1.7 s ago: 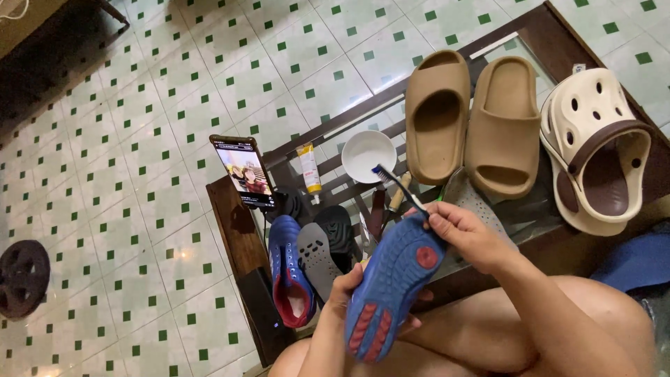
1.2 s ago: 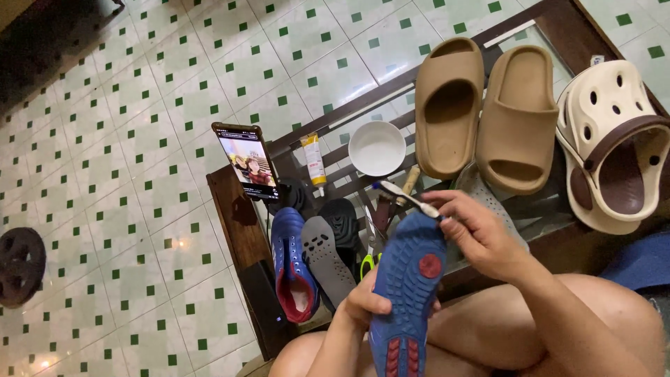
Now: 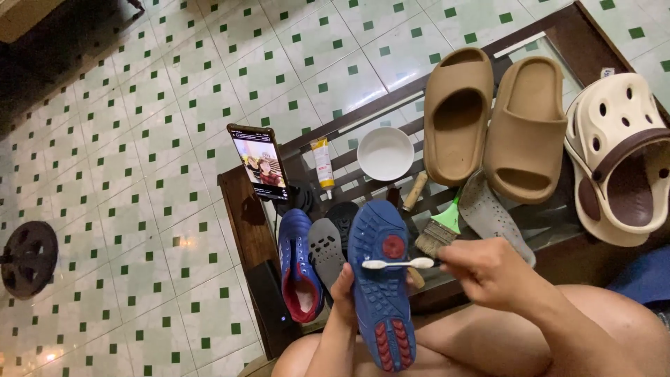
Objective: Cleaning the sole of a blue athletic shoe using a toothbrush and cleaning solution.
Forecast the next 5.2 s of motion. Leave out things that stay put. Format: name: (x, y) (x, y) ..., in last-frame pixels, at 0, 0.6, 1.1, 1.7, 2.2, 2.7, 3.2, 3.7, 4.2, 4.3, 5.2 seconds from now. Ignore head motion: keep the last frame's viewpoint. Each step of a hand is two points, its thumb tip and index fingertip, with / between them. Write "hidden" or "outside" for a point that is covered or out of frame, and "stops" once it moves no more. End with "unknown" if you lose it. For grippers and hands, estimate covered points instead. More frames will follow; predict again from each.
blue athletic shoe with red sole accents: (382, 285) (376, 276) (374, 268) (397, 249) (410, 232) (413, 231) (414, 225) stops
white and blue toothbrush: (410, 263) (421, 208) (401, 249) (424, 220) (445, 205) (447, 204) stops
left hand: (345, 265)/(403, 255) (336, 269)/(385, 235) (335, 257)/(372, 231) (297, 203)/(266, 199) (339, 213)/(318, 191) (307, 208)/(288, 195) (281, 172)/(227, 147) (251, 174)/(217, 154) (274, 174)/(226, 148) stops
right hand: (449, 265)/(445, 268) (442, 232)/(444, 248) (395, 298)/(387, 270) (403, 273)/(416, 249) (412, 259)/(438, 243) (416, 256)/(440, 243) (416, 248)/(439, 236) stops

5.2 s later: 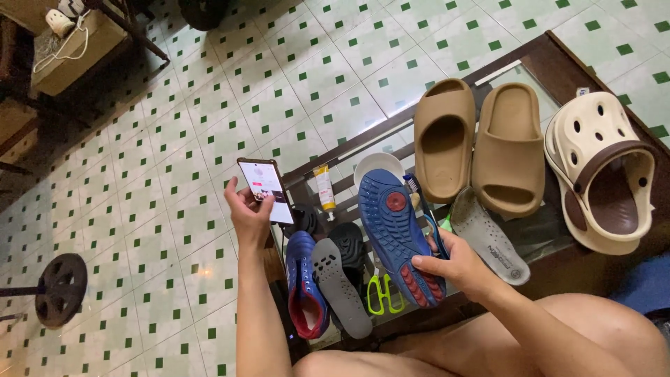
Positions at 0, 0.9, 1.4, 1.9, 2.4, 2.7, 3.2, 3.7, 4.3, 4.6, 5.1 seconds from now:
blue athletic shoe with red sole accents: (398, 239) (397, 239) (397, 239) (396, 238) (396, 238) (392, 243) (384, 253) (389, 241) (387, 248) (383, 261) (374, 270)
white and blue toothbrush: (427, 214) (427, 214) (426, 214) (426, 213) (426, 213) (421, 217) (409, 228) (414, 216) (414, 224) (408, 236) (411, 229)
left hand: (272, 199)/(236, 180) (251, 204)/(232, 185) (269, 210)/(240, 183) (243, 191)/(236, 184) (229, 209)/(214, 205) (330, 243)/(324, 230) (326, 242)/(327, 227) (289, 226)/(267, 214) (347, 247)/(327, 224) (366, 256)/(361, 229) (364, 270)/(360, 247)
right hand: (400, 259)/(424, 247) (396, 257)/(421, 248) (397, 258)/(421, 249) (398, 256)/(423, 247) (397, 256)/(422, 247) (393, 264)/(418, 252) (385, 274)/(410, 260) (388, 259)/(414, 249) (397, 270)/(404, 253) (402, 286)/(394, 259) (425, 249)/(404, 265)

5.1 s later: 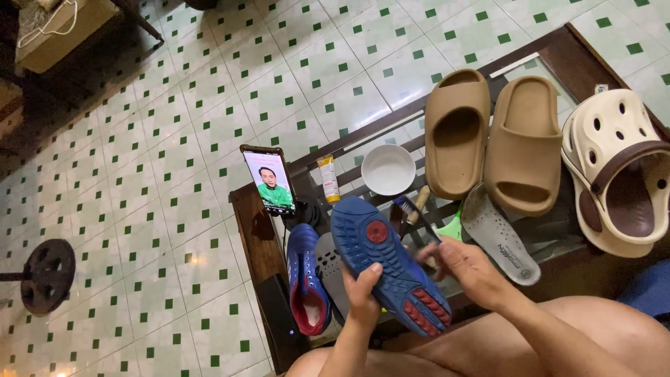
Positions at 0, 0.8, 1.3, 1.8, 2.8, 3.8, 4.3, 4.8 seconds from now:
blue athletic shoe with red sole accents: (386, 266) (396, 286) (399, 283) (402, 285) (396, 283) (403, 287) (405, 286) (399, 285)
white and blue toothbrush: (427, 225) (410, 262) (415, 242) (428, 227) (407, 267) (429, 230) (412, 261) (429, 233)
left hand: (377, 267)/(371, 242) (387, 292)/(370, 262) (393, 287)/(377, 254) (398, 292)/(379, 252) (394, 291)/(375, 248) (404, 297)/(379, 256) (408, 297)/(386, 257) (399, 296)/(373, 252)
right hand: (443, 246)/(418, 262) (431, 266)/(445, 274) (434, 251)/(445, 259) (446, 241)/(462, 250) (428, 273)/(440, 275) (450, 244)/(458, 248) (435, 275)/(446, 279) (449, 245)/(458, 253)

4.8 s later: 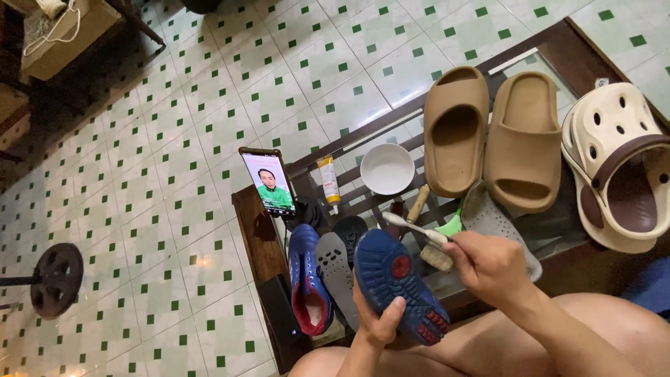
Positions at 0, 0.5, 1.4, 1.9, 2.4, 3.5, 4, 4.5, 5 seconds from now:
blue athletic shoe with red sole accents: (398, 286) (389, 303) (379, 300) (377, 297) (378, 295) (383, 290) (385, 291) (395, 293) (395, 290)
white and blue toothbrush: (428, 234) (429, 257) (439, 244) (433, 267) (434, 248) (420, 259) (415, 278) (409, 254) (406, 275)
left hand: (398, 297)/(372, 254) (380, 299)/(398, 262) (365, 295)/(375, 255) (365, 288)/(382, 252) (363, 289)/(374, 256) (340, 263)/(377, 252) (339, 260)/(382, 255) (356, 262)/(389, 253) (355, 260)/(384, 249)
right hand: (448, 245)/(457, 253) (452, 251)/(457, 252) (460, 239)/(460, 239) (458, 256)/(464, 266) (457, 249)/(463, 250) (444, 262)/(454, 261) (436, 273)/(450, 274) (434, 261)/(449, 270) (430, 274)/(445, 279)

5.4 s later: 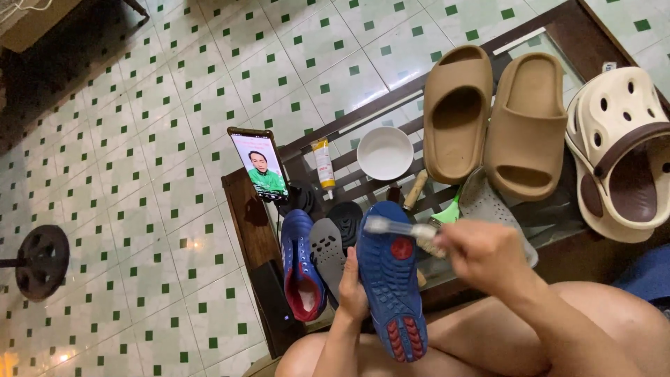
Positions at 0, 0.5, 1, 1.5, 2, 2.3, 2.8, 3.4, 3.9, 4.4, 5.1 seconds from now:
blue athletic shoe with red sole accents: (390, 281) (385, 282) (381, 280) (378, 272) (377, 269) (374, 272) (375, 260) (376, 270) (378, 272) (374, 271) (379, 274)
white and blue toothbrush: (414, 230) (414, 237) (413, 292) (435, 265) (433, 258) (435, 254) (430, 245) (415, 256) (421, 262) (420, 268) (429, 272)
left hand: (350, 250)/(386, 244) (346, 244)/(383, 243) (344, 240)/(383, 241) (337, 241)/(375, 239) (336, 240)/(375, 236) (334, 242)/(372, 236) (332, 248)/(353, 223) (327, 255)/(367, 238) (332, 252)/(371, 236) (327, 249)/(366, 233) (335, 245)/(369, 242)
right hand: (442, 237)/(445, 245) (436, 242)/(452, 246) (435, 287)/(463, 286) (456, 257)/(473, 260) (452, 249)/(457, 246) (453, 245)/(454, 240) (449, 238)/(453, 237) (432, 246)/(444, 249) (440, 254)/(454, 256) (440, 262)/(452, 264) (447, 259)/(451, 253)

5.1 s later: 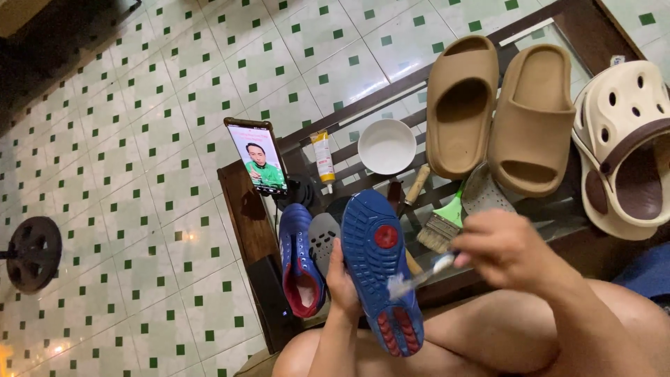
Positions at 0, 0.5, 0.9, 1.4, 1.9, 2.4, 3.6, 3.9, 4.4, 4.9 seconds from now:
blue athletic shoe with red sole accents: (380, 271) (385, 275) (390, 277) (390, 282) (385, 283) (388, 284) (377, 272) (370, 265) (370, 265) (367, 261)
white and blue toothbrush: (433, 270) (419, 283) (436, 252) (445, 233) (458, 205) (446, 246) (414, 262) (422, 310) (429, 259) (419, 275)
left hand: (335, 240)/(371, 238) (343, 242)/(377, 241) (346, 244)/(382, 245) (348, 247)/(383, 247) (343, 248)/(377, 251) (348, 249)/(380, 255) (336, 234)/(371, 233) (328, 231)/(361, 227) (326, 237)/(359, 227) (322, 236)/(359, 223)
right hand: (452, 257)/(455, 250) (439, 267)/(449, 264) (461, 241)/(461, 240) (475, 223)/(468, 228) (482, 203)/(483, 204) (469, 241)/(466, 235) (436, 255)/(449, 256) (440, 295)/(462, 294) (454, 247)/(461, 249) (441, 266)/(455, 266)

